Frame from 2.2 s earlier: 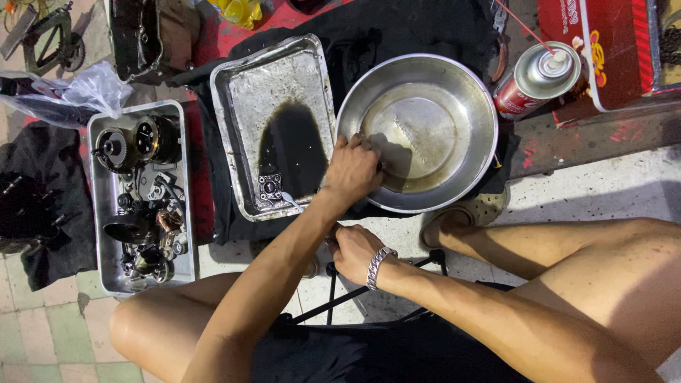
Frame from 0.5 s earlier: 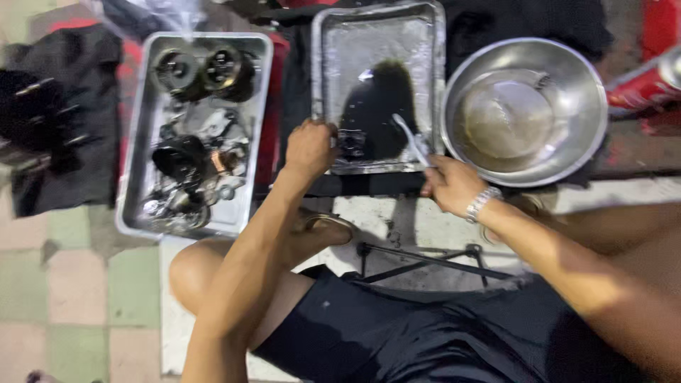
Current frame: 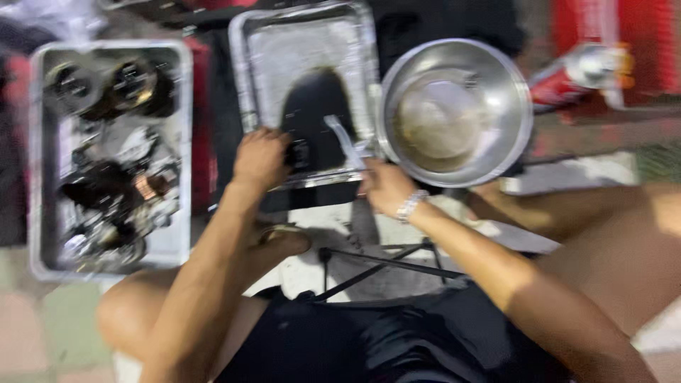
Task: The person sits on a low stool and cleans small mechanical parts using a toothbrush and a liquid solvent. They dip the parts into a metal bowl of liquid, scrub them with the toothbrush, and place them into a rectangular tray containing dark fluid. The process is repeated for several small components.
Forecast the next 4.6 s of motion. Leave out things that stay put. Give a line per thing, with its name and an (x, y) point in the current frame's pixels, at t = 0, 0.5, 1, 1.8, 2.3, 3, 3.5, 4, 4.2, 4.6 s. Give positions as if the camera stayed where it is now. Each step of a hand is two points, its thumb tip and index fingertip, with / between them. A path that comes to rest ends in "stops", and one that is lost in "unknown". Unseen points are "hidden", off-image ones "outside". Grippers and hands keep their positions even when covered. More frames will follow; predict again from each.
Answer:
white toothbrush: (348, 145) (345, 137) (331, 157) (332, 158) (331, 146) (332, 147) (327, 142) (326, 140) (333, 143) (332, 137)
square metal pump housing: (297, 152) (298, 146) (304, 140) (303, 137) (306, 138) (306, 137) (307, 134) (306, 137) stops
left hand: (286, 170)/(287, 143) (300, 170)/(288, 141) (312, 158)/(298, 127) (314, 154)/(304, 133) (316, 155)/(307, 133) (315, 154)/(307, 130) stops
right hand: (368, 179)/(357, 163) (363, 166)/(363, 151) (352, 185)/(351, 164) (353, 191)/(349, 161) (353, 180)/(348, 152) (353, 181)/(351, 152) (347, 172)/(341, 143) (351, 173)/(345, 145) (360, 167)/(347, 140) (361, 162)/(349, 137)

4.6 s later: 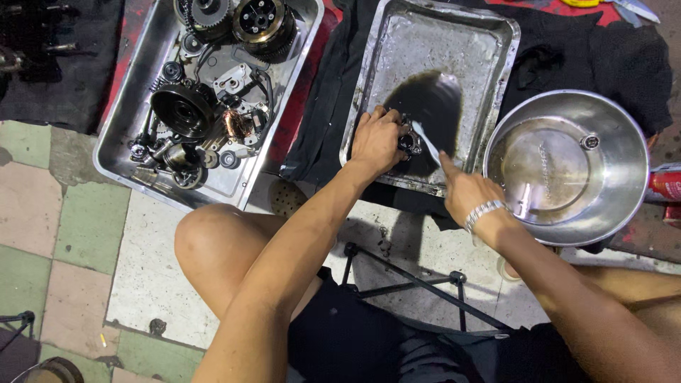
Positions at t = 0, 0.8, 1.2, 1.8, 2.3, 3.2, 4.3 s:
white toothbrush: (430, 147) (432, 151) (433, 164) stops
left hand: (403, 159)/(407, 132) (406, 160)/(410, 131) (406, 159)/(411, 131) (407, 159)/(410, 132) (407, 159)/(408, 134) (414, 157)/(401, 137) (414, 159)/(397, 141)
right hand: (452, 182)/(445, 153) (451, 186)/(446, 157) (444, 205)/(446, 171) (443, 199)/(443, 169) (437, 208)/(440, 180) (430, 202)/(437, 176) (423, 199)/(436, 171)

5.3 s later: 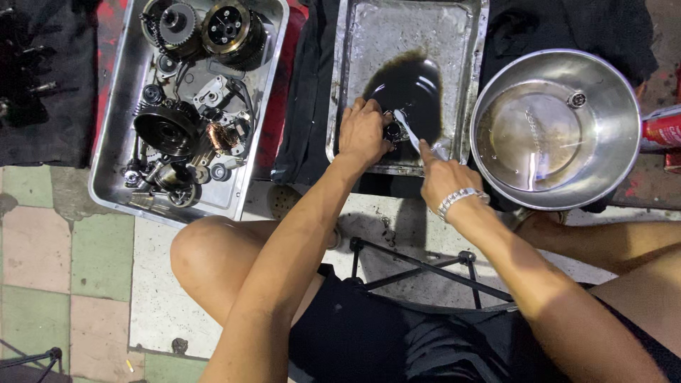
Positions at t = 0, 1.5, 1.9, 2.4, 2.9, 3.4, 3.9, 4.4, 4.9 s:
white toothbrush: (412, 136) (413, 154) (423, 140) (417, 153) (411, 136) (416, 146) (423, 153) (412, 135) (411, 141)
left hand: (388, 150)/(392, 121) (395, 147)/(377, 125) (384, 150)/(393, 115) (393, 148)/(389, 119) stops
right hand: (437, 175)/(426, 141) (425, 192)/(425, 162) (433, 178)/(433, 149) (428, 193)/(429, 161) (427, 189)/(424, 147) (432, 190)/(428, 154) (436, 198)/(432, 162) (422, 188)/(424, 146) (424, 180)/(425, 148)

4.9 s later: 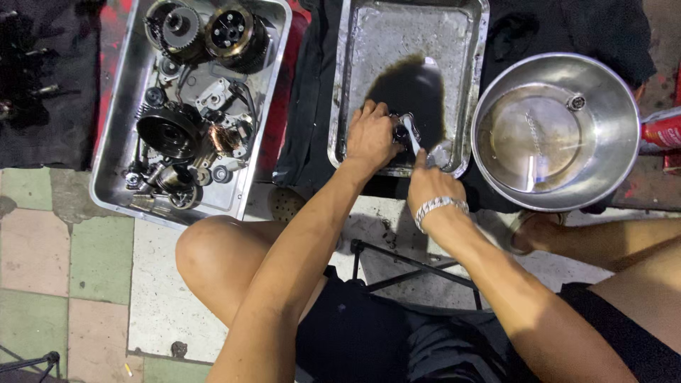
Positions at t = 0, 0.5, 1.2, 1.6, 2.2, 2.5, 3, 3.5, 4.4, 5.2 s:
white toothbrush: (415, 144) (425, 142) (413, 132) (418, 142) (425, 147) (426, 144) (426, 157) (418, 155) (418, 144) (399, 156)
square metal pump housing: (403, 130) (404, 130) (402, 127) (403, 132) (403, 129) (403, 129) (404, 128) (404, 128) (399, 127) (387, 137)
left hand: (400, 150)/(395, 127) (399, 151)/(394, 128) (399, 151)/(395, 128) (399, 151)/(397, 126) (400, 151)/(394, 130) (402, 152)/(394, 128) (401, 149)/(392, 127) (403, 150)/(392, 128) (406, 150)/(384, 132) (399, 149)/(384, 139)
right hand: (428, 183)/(429, 151) (436, 193)/(436, 148) (427, 172)/(423, 142) (427, 180)/(427, 148) (445, 199)/(436, 155) (445, 199)/(438, 154) (441, 206)/(435, 165) (432, 204)/(428, 161) (427, 187)/(430, 155) (400, 179)/(417, 141)

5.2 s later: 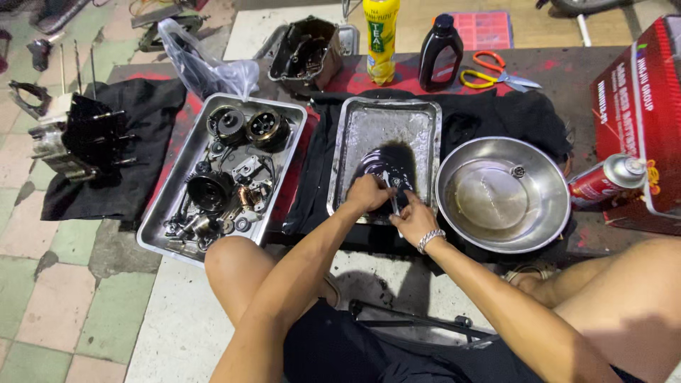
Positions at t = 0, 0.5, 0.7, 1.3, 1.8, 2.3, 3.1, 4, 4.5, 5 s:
white toothbrush: (393, 199) (369, 184) (370, 174) (373, 172) (378, 170) (381, 171) (380, 176) (382, 171) (383, 177) (382, 168)
square metal pump housing: (384, 186) (392, 176) (397, 171) (395, 163) stops
left hand: (394, 195)/(382, 189) (373, 180)/(366, 185) (370, 182)/(369, 184) (368, 190)/(364, 184) (377, 182)/(372, 169) (376, 186)/(378, 172) (377, 197)/(375, 179) (378, 190)/(377, 174) (377, 198)/(377, 180) (378, 185)/(378, 169)
right hand: (393, 216)/(407, 189) (408, 194)/(410, 174) (410, 184)/(399, 161) (406, 180)/(392, 164) (394, 180)/(401, 164) (397, 178)/(401, 150) stops

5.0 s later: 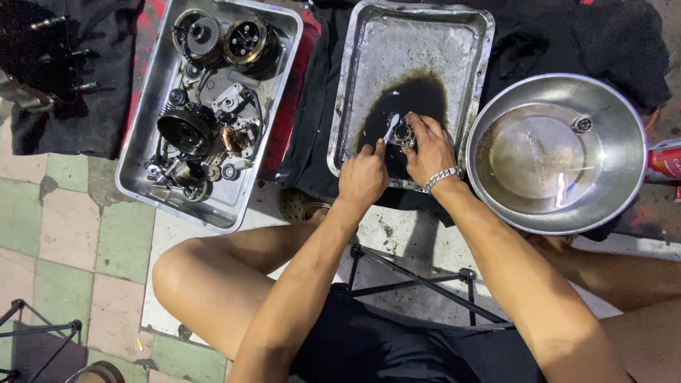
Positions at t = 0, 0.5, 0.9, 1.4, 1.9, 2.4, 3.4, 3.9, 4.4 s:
white toothbrush: (385, 138) (387, 151) (393, 142) (401, 153) (399, 149) (394, 140) (389, 154) (381, 155) (390, 144)
left hand: (379, 162)/(380, 139) (379, 174)/(381, 153) (393, 166)/(389, 144) (400, 177)/(394, 153) (402, 182)/(392, 151) (396, 163)/(388, 141) (385, 183)/(383, 156) (376, 177)/(375, 154) (385, 169)/(385, 146)

